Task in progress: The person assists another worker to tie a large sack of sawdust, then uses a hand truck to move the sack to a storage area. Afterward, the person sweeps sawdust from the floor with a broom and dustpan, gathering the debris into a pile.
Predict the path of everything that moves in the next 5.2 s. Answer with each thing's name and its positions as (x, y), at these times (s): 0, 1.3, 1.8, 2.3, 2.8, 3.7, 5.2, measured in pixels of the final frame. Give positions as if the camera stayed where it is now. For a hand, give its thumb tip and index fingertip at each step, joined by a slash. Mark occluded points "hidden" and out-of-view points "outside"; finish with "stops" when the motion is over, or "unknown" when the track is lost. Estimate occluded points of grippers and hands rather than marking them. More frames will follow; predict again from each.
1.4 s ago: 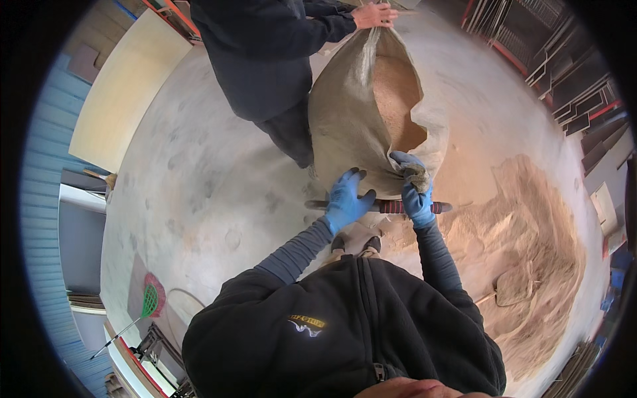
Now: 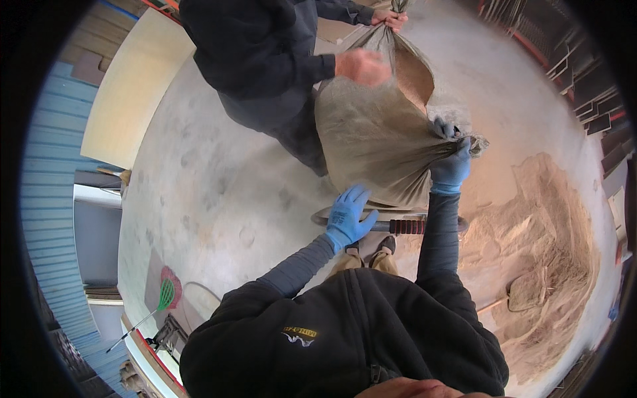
large woven sack of sawdust: (383, 129) (398, 132) stops
metal hand truck with red-black grip: (390, 227) (390, 227) (386, 211) stops
left hand: (373, 211)/(366, 191) (372, 202)/(367, 191) (369, 196)/(363, 187) (367, 195)/(362, 187) (366, 196)/(361, 190) (368, 198)/(364, 197) (370, 194)/(362, 193)
right hand: (447, 137)/(446, 124) (415, 206)/(438, 184) (415, 211)/(424, 198) (412, 214)/(419, 204) (410, 217)/(416, 209) (421, 308)/(430, 309) (421, 317)/(421, 318)

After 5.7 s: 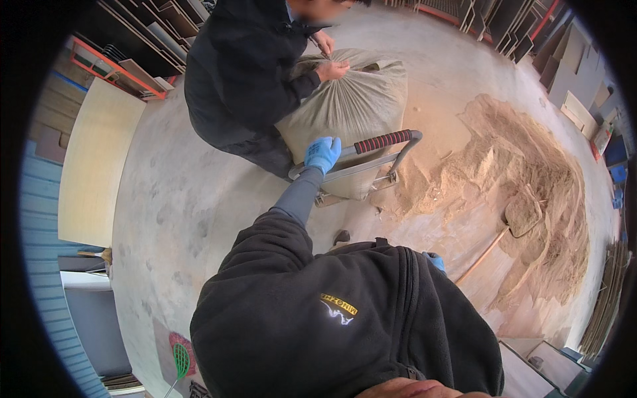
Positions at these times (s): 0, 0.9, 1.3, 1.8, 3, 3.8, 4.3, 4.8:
right hand: (423, 252)/(423, 255) (421, 254)/(422, 257) (419, 252)/(420, 255) (418, 253)/(420, 256) (414, 253)/(417, 255) (407, 251)/(410, 254) (402, 249)/(405, 252) (419, 242)/(421, 245)

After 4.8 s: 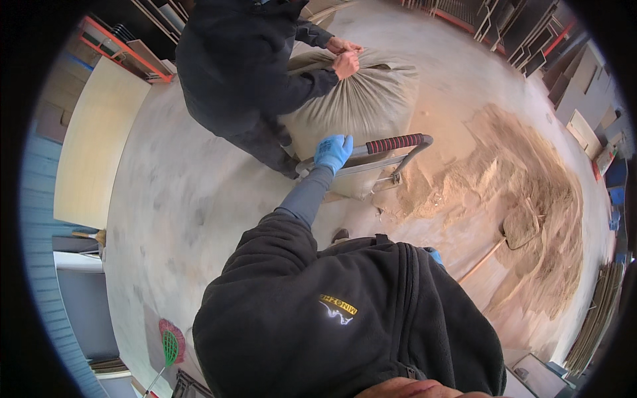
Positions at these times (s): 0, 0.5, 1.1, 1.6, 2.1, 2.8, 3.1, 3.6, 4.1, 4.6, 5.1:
metal hand truck with red-black grip: (368, 161) (367, 163) (369, 162) (361, 159) (363, 150) stops
right hand: (419, 248)/(419, 250) (426, 242)/(427, 244) (426, 237)/(429, 238) (401, 145)/(400, 129) (396, 142)/(398, 139) (395, 141)/(394, 138) stops

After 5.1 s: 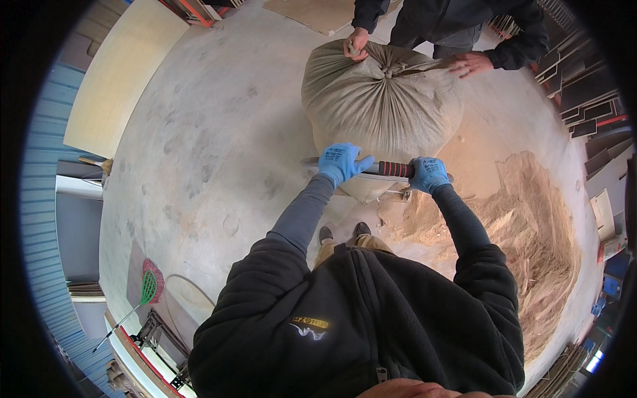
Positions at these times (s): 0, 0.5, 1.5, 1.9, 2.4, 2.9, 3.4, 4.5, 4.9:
large woven sack of sawdust: (381, 102) (381, 102) (381, 102) (381, 102) (381, 102) (381, 102) (374, 107) (323, 98) (298, 84)
metal hand truck with red-black grip: (378, 176) (378, 176) (379, 175) (380, 174) (379, 174) (379, 175) (356, 178) (258, 127) (244, 107)
left hand: (370, 161)/(356, 154) (370, 160)/(357, 152) (371, 160)/(357, 153) (371, 157)/(355, 155) (372, 156)/(355, 155) (373, 158)/(356, 156) (371, 159)/(355, 155) (212, 277)/(218, 283) (196, 273)/(204, 279)
right hand: (412, 183)/(413, 171) (415, 179)/(413, 171) (410, 181)/(414, 170) (412, 176)/(413, 167) (410, 181)/(415, 168) (411, 176)/(416, 168) (406, 179)/(416, 170) (268, 103)/(273, 103) (251, 83)/(251, 86)

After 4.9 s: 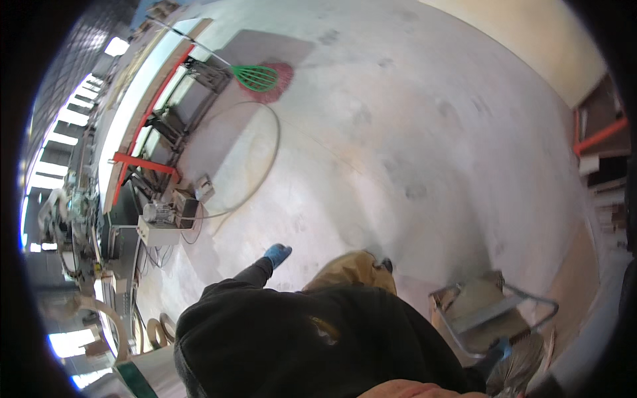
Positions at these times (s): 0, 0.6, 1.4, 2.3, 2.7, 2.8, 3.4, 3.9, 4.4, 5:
large woven sack of sawdust: (493, 333) (482, 187) (418, 38) outside outside outside outside outside outside outside
metal hand truck with red-black grip: (486, 315) (502, 189) (424, 27) outside outside outside outside outside outside outside
left hand: (292, 247)/(285, 251) (321, 93)/(318, 99) (277, 46)/(274, 53) (257, 13)/(257, 16) outside/(248, 2) outside (233, 2)/(233, 3) outside/(218, 3) (207, 7)/(208, 9) (192, 14)/(193, 15)
right hand: (503, 336)/(500, 338) (509, 148)/(506, 150) (417, 8)/(416, 9) outside outside outside outside outside outside outside

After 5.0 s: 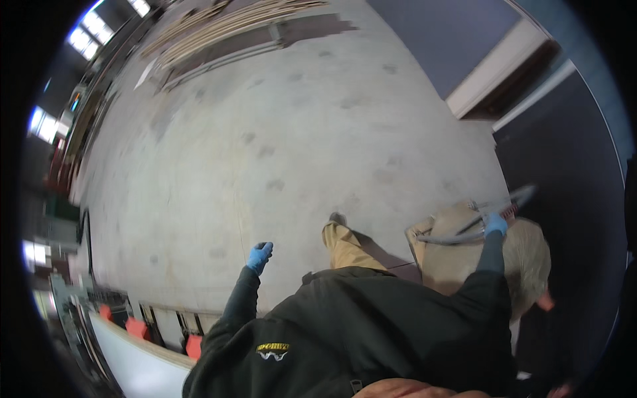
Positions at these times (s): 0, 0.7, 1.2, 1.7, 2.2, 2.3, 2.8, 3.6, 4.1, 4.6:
large woven sack of sawdust: (490, 259) (435, 150) (421, 107) (419, 65) (408, 49) (404, 41) (402, 17) outside outside outside
metal hand truck with red-black grip: (466, 229) (407, 126) (393, 86) (394, 57) (388, 46) (385, 39) (386, 17) (389, 3) (389, 0) outside
left hand: (272, 245)/(273, 246) (246, 84)/(241, 81) (262, 46)/(259, 45) (256, 62)/(251, 67) (267, 4)/(264, 9) (272, 21)/(267, 25) (289, 22)/(285, 25) outside (342, 3)/(344, 3) outside
right hand: (491, 211)/(488, 213) (429, 113)/(430, 115) (407, 80)/(408, 83) (403, 59)/(402, 61) (404, 41)/(403, 46) (400, 35)/(399, 39) (393, 16)/(394, 18) (391, 2)/(390, 2) outside outside

